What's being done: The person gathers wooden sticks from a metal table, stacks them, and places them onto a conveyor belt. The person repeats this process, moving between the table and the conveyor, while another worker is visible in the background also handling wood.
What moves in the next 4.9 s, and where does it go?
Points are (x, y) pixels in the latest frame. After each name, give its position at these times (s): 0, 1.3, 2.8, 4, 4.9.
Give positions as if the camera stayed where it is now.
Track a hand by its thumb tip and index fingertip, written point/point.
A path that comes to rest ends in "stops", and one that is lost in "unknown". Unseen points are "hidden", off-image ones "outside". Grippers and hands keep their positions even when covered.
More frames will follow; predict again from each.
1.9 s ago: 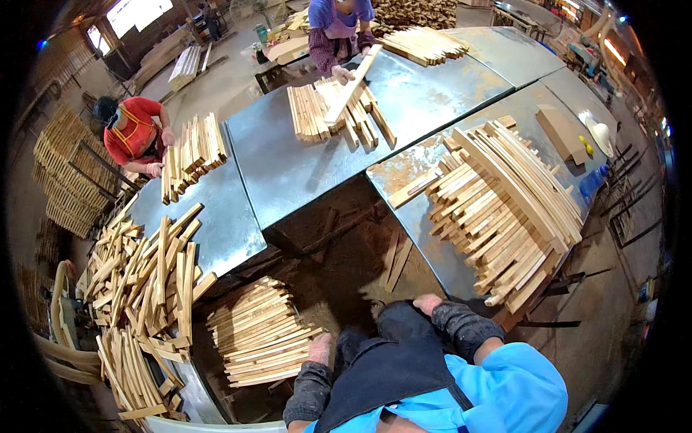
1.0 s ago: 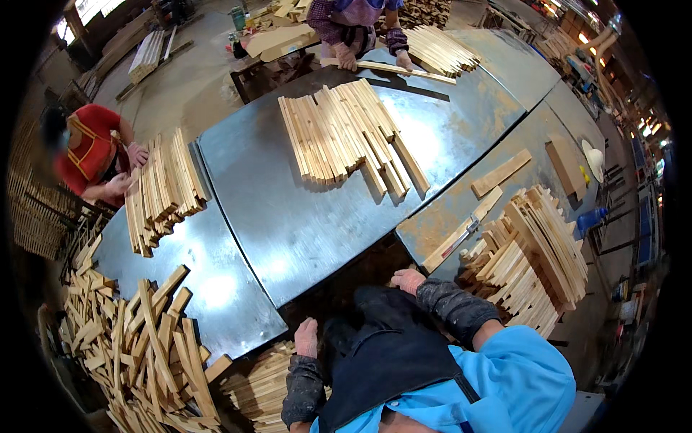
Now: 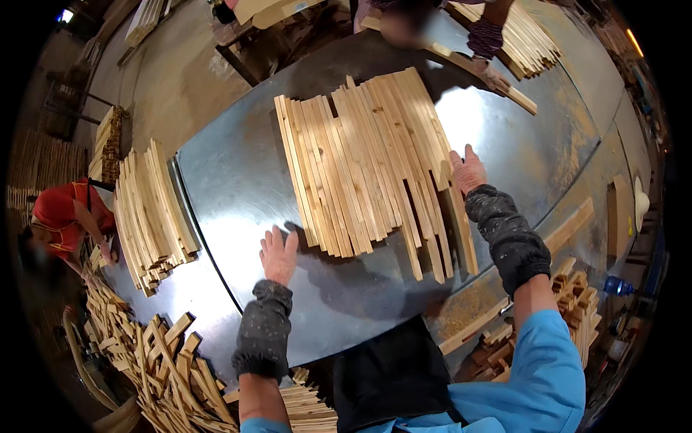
bundle of wooden sticks: (368, 168) (324, 249) hidden outside outside
left hand: (295, 239)/(276, 228) (300, 313)/(284, 299) unknown
right hand: (451, 155)/(467, 147) (387, 191)/(400, 192) unknown

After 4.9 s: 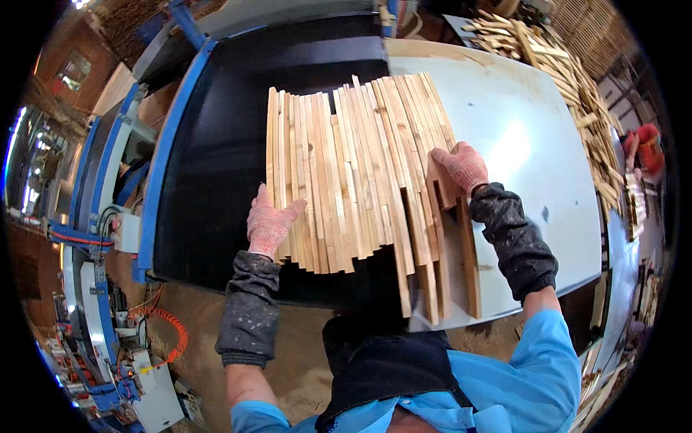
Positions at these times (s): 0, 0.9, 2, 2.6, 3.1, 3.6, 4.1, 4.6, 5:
bundle of wooden sticks: (362, 179) (375, 181) (350, 190) (355, 187) (368, 180) (368, 176) (379, 174) stops
wide wooden slat: hidden hidden (311, 177) (312, 180) (294, 142) (305, 212) (454, 225) (545, 259) (552, 261)
left hand: (299, 205)/(271, 190) (313, 206)/(293, 183) (326, 269)/(309, 238) (324, 272)/(307, 236) (309, 220)/(305, 215) (326, 259)/(325, 253) (470, 299)/(462, 278) (463, 275)/(455, 261) (542, 284)/(531, 264)
right hand: (435, 150)/(455, 158) (445, 167)/(456, 166) (306, 104)/(312, 96) (286, 76)/(296, 59) (410, 112)/(420, 82) (434, 173)/(436, 172) (476, 274)/(468, 243) (536, 285)/(534, 270) (538, 314)/(543, 289)

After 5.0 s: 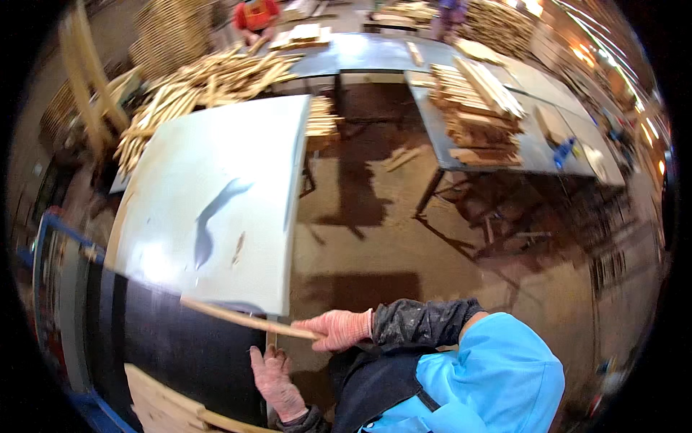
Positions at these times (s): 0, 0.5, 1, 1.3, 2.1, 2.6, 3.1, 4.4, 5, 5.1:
wide wooden slat: (254, 322) (311, 247) (364, 151) (356, 126) (307, 107) (306, 103) (295, 124) stops
left hand: (269, 358)/(255, 348) (324, 241)/(312, 236) (394, 170)/(383, 165) (381, 137)/(372, 133) (325, 106)/(321, 109) (334, 112)/(344, 120) (330, 126)/(335, 124) (316, 117)/(318, 124) (312, 112)/(311, 117) (313, 112)/(311, 117)
right hand: (317, 348)/(294, 325) (370, 283)/(362, 261) (400, 202)/(399, 191) (390, 165)/(392, 158) (364, 96)/(364, 99) (339, 101)/(336, 102) (319, 117)/(316, 117) (322, 116)/(323, 117) stops

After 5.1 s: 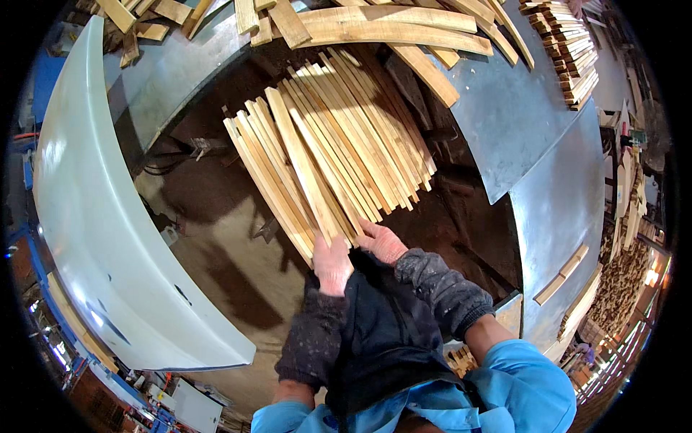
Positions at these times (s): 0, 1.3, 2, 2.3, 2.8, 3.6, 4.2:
long wooden stick: (559, 277) (559, 277) (559, 277) (565, 273) (570, 271) (580, 243) (596, 218)
short knotted wooden stick: (573, 260) (573, 260) (573, 260) (573, 260) (573, 260) (584, 234) (608, 216)
left hand: (338, 234)/(334, 225) (396, 87)/(406, 103) (461, 189)/(456, 193) (526, 221)/(510, 214) (528, 226)/(514, 220) (548, 240)/(537, 233) (590, 240)/(592, 221)
right hand: (354, 240)/(356, 221) (426, 253)/(428, 246) (528, 271)/(533, 276) (535, 287)/(539, 294) (551, 275)/(550, 287) (565, 254)/(568, 252) (566, 250)/(576, 228)

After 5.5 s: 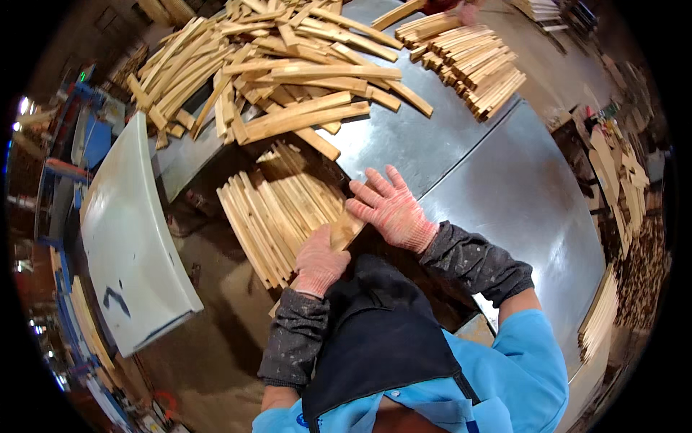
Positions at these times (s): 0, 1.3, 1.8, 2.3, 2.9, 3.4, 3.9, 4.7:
long wooden stick: (330, 247) (136, 379) outside (166, 431) (138, 406) (110, 353) (99, 308) (89, 317)
short knotted wooden stick: hidden (159, 415) outside outside (133, 414) (91, 345) (79, 295) (77, 303)
left hand: (344, 251)/(331, 230) (165, 399)/(161, 383) (187, 430)/(183, 424) (170, 424)/(171, 422) (138, 401)/(140, 399) (117, 377)/(118, 367) (178, 400)/(182, 399) (168, 382)/(169, 386)
right hand: (374, 218)/(353, 202) (143, 366)/(134, 330) (187, 402)/(179, 382) (190, 414)/(188, 408) (159, 403)/(151, 390) (108, 348)/(111, 343) (91, 300)/(96, 296) (101, 334)/(103, 326)

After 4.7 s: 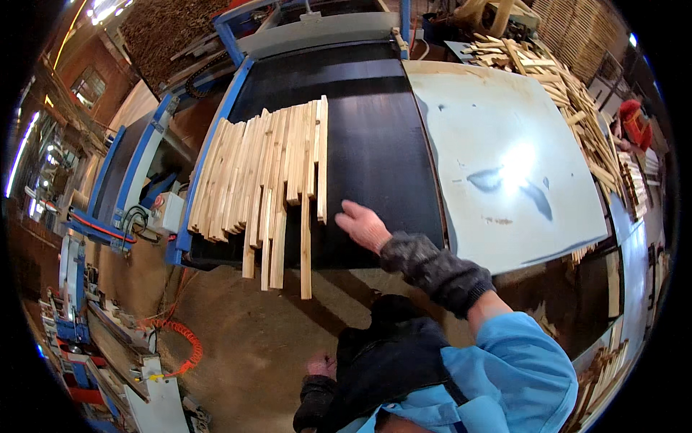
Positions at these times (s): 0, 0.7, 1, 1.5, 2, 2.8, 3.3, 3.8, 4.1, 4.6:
metal caliper: hidden hidden hidden hidden hidden hidden (608, 356) (607, 356) (597, 362) (626, 314)
left hand: (322, 350)/(325, 357) (354, 363)/(350, 366) (377, 349)/(368, 350) (470, 309)/(465, 311) (507, 287)/(502, 288) (572, 272)/(568, 270) (581, 271)/(575, 270) (600, 255)/(600, 254) (599, 263)/(596, 263) (619, 300)/(613, 304)
right hand: (337, 219)/(341, 209) (461, 375)/(460, 378) (466, 386)/(465, 386) (502, 377)/(496, 380) (526, 366)/(522, 369) (609, 374)/(611, 380) (608, 319)/(602, 330) (602, 343)/(596, 351) (591, 347)/(587, 351) (614, 308)/(612, 308)

